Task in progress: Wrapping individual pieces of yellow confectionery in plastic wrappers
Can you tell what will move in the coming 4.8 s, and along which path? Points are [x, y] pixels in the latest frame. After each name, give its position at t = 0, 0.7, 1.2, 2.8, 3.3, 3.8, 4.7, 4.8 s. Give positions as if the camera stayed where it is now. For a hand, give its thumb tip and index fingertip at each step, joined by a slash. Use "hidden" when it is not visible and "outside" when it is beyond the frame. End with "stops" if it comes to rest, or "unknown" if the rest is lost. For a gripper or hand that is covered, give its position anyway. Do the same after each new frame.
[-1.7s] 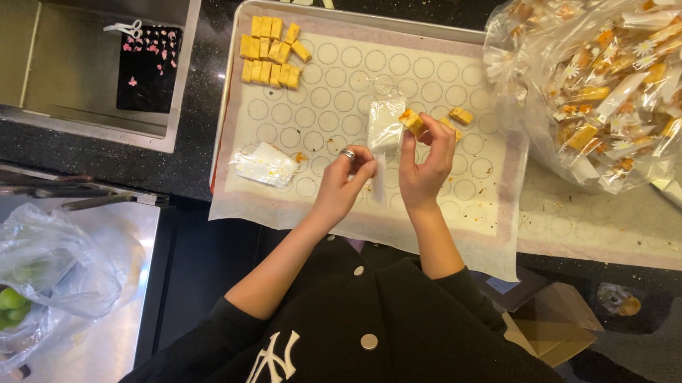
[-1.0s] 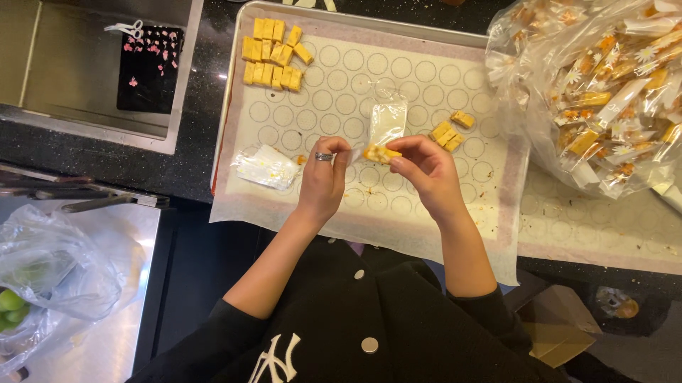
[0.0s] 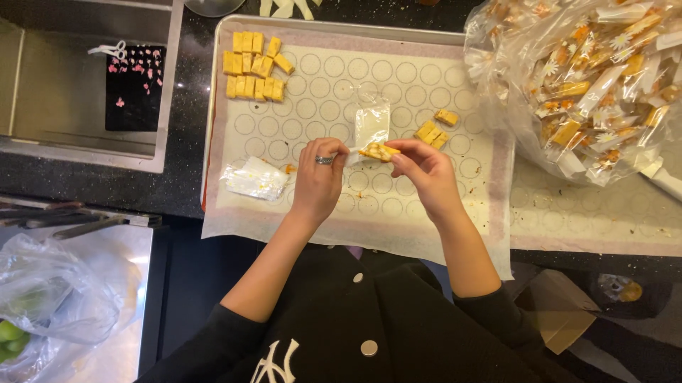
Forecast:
yellow confectionery piece: [378, 152] [368, 160] [369, 169] hidden hidden hidden hidden hidden
small plastic wrapper: [354, 155] [355, 159] [363, 169] [615, 71] hidden hidden hidden hidden
loose stack of white wrappers: [255, 179] [255, 179] [255, 179] [255, 179] [255, 179] [278, 162] [265, 160] [265, 160]
left hand: [343, 152]/[344, 154] [348, 156]/[348, 156] [358, 162]/[360, 161] [268, 160]/[227, 182] [277, 169]/[233, 163] [273, 184]/[268, 145] [319, 168]/[301, 144] [298, 162]/[285, 153]
right hand: [392, 155]/[390, 142] [374, 171]/[370, 160] [376, 175]/[373, 168] [610, 58]/[615, 71] [576, 89]/[592, 69] [453, 149]/[455, 130] [399, 135]/[394, 123] [416, 142]/[412, 131]

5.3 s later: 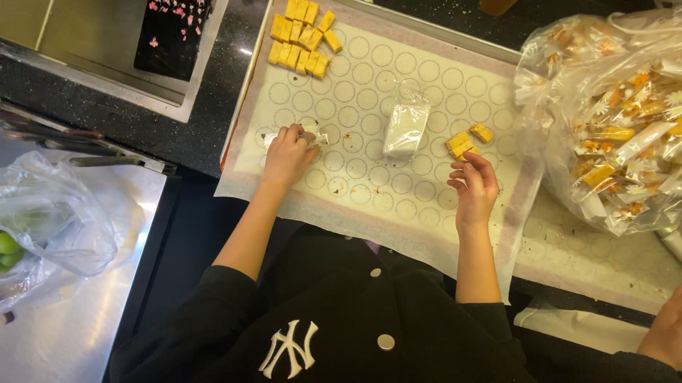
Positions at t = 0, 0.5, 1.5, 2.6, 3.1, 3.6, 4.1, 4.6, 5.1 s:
loose stack of white wrappers: [296, 137] [297, 135] [292, 139] [363, 165] [301, 167] [289, 167] [292, 154] stops
left hand: [314, 148]/[309, 141] [302, 148]/[294, 131] [278, 143]/[283, 125] [354, 173]/[353, 148] [297, 173]/[298, 158] [281, 149]/[269, 156] [293, 173]/[287, 176] [297, 164]/[293, 161] [294, 165]/[297, 161]
right hand: [467, 166]/[467, 156] [470, 164]/[468, 154] [466, 166]/[465, 157] [375, 184]/[374, 160] [410, 180]/[419, 160] [464, 173]/[470, 164] [476, 168]/[479, 159] [475, 161]/[479, 152] [454, 163]/[474, 151]

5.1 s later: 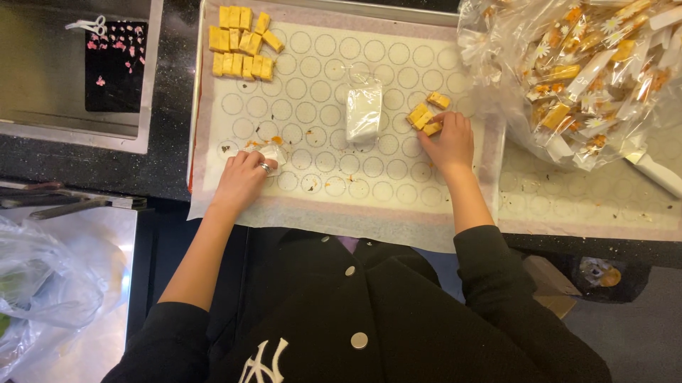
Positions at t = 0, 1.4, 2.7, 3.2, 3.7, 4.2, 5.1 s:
yellow confectionery piece: [432, 128] [445, 143] [402, 162] [463, 139] hidden hidden hidden
small plastic wrapper: hidden [337, 147] [396, 162] [459, 140] hidden hidden hidden
left hand: [265, 172]/[266, 168] [324, 136]/[326, 137] [399, 169]/[397, 165] [370, 171]/[372, 155] [254, 171]/[249, 170] [256, 171]/[254, 165] [259, 169]/[264, 160]
right hand: [421, 136]/[437, 119] [440, 149]/[455, 147] [403, 171]/[404, 142] [479, 155]/[487, 132] [609, 51]/[640, 29] [412, 131]/[429, 111] [428, 134]/[428, 109]

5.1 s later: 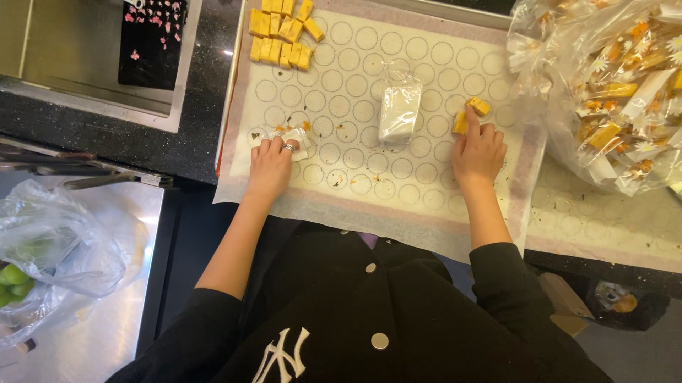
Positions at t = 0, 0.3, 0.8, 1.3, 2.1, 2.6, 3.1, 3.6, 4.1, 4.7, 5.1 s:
yellow confectionery piece: [466, 127] [469, 143] [473, 144] [478, 159] [471, 176] hidden hidden hidden hidden hidden hidden
yellow confectionery piece: [458, 122] [458, 122] [458, 122] [458, 122] [458, 122] [458, 122] [458, 122] [458, 122] [459, 129] [463, 144] [463, 145]
small plastic wrapper: hidden hidden hidden [402, 152] [451, 171] [563, 130] outside hidden hidden hidden hidden
left hand: [287, 158]/[294, 150] [287, 160]/[297, 150] [294, 152]/[293, 151] [386, 149]/[389, 145] [447, 173]/[447, 172] [476, 209]/[478, 206] [318, 143]/[317, 127] [288, 153]/[289, 140] [284, 157]/[284, 147] [285, 155]/[294, 148] [292, 146]/[291, 145]
right hand: [464, 140]/[468, 114] [458, 142]/[485, 119] [472, 151]/[475, 142] [477, 173]/[487, 155] [463, 184]/[473, 171] [457, 194]/[462, 156] [681, 99]/outside [473, 126]/[486, 124] [454, 135]/[463, 134] [464, 150]/[464, 146] [463, 151]/[464, 148]

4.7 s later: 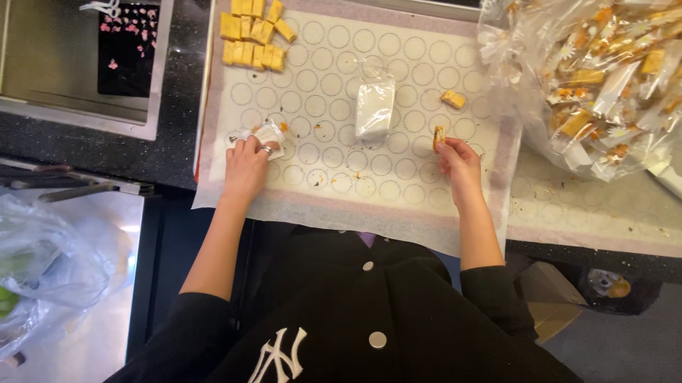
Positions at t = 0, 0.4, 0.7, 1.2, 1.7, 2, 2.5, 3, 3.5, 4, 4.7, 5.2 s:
yellow confectionery piece: [439, 138] [439, 139] [435, 137] [430, 151] [431, 164] [434, 164] [470, 165] hidden hidden hidden hidden hidden
yellow confectionery piece: [453, 99] [453, 99] [453, 99] [453, 99] [453, 99] [453, 99] [453, 99] [453, 99] [453, 99] [453, 99] [448, 101] [464, 173]
small plastic wrapper: hidden hidden [311, 140] [406, 148] [414, 161] [421, 166] [460, 164] [533, 184] outside hidden hidden hidden
small plastic wrapper: hidden hidden hidden hidden hidden hidden hidden hidden hidden hidden [383, 159] [449, 187]
left hand: [264, 157]/[272, 150] [270, 148]/[269, 147] [300, 135]/[302, 134] [397, 149]/[397, 149] [406, 155]/[405, 156] [413, 163]/[413, 164] [452, 163]/[454, 163] [535, 183]/[535, 186] [384, 157]/[375, 145] [270, 155]/[265, 150] [377, 167]/[373, 157] [445, 191]/[444, 188]
right hand: [439, 144]/[440, 140] [439, 146]/[440, 142] [433, 148]/[438, 138] [435, 159]/[438, 139] [434, 172]/[439, 154] [434, 170]/[440, 154] [463, 176]/[470, 156] [519, 187]/[515, 154] outside [520, 125]/[520, 110] [448, 112]/[458, 95] [483, 176]/[468, 160]

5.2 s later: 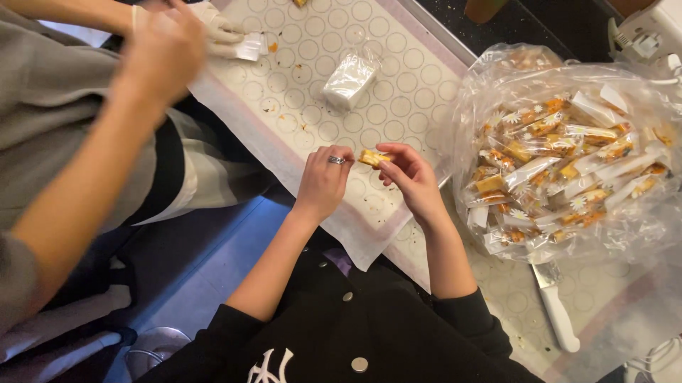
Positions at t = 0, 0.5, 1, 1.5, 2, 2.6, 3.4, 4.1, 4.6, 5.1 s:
yellow confectionery piece: [374, 159] [386, 169] [412, 197] [408, 198] [416, 215] hidden hidden hidden hidden hidden
small plastic wrapper: [356, 162] [364, 168] [400, 190] [403, 196] [416, 215] hidden hidden hidden hidden hidden
clear pack of white wrappers: [350, 80] [350, 80] [350, 80] [350, 80] [350, 80] [352, 78] [475, 212] [486, 234] [477, 253] [491, 266]
left hand: [350, 162]/[351, 160] [353, 172]/[352, 172] [391, 189]/[390, 188] [398, 196]/[396, 194] [419, 215]/[417, 213] [351, 97]/[331, 67] [449, 233]/[457, 217] [459, 232]/[465, 223] [451, 249]/[455, 240] [472, 265]/[477, 257]
right hand: [382, 163]/[381, 146] [386, 177]/[392, 165] [416, 207]/[416, 200] [412, 206]/[413, 197] [421, 214]/[426, 193] [601, 195]/[628, 174] [510, 197]/[475, 160] [528, 228]/[506, 180] [521, 254]/[508, 208] [526, 257]/[504, 215]

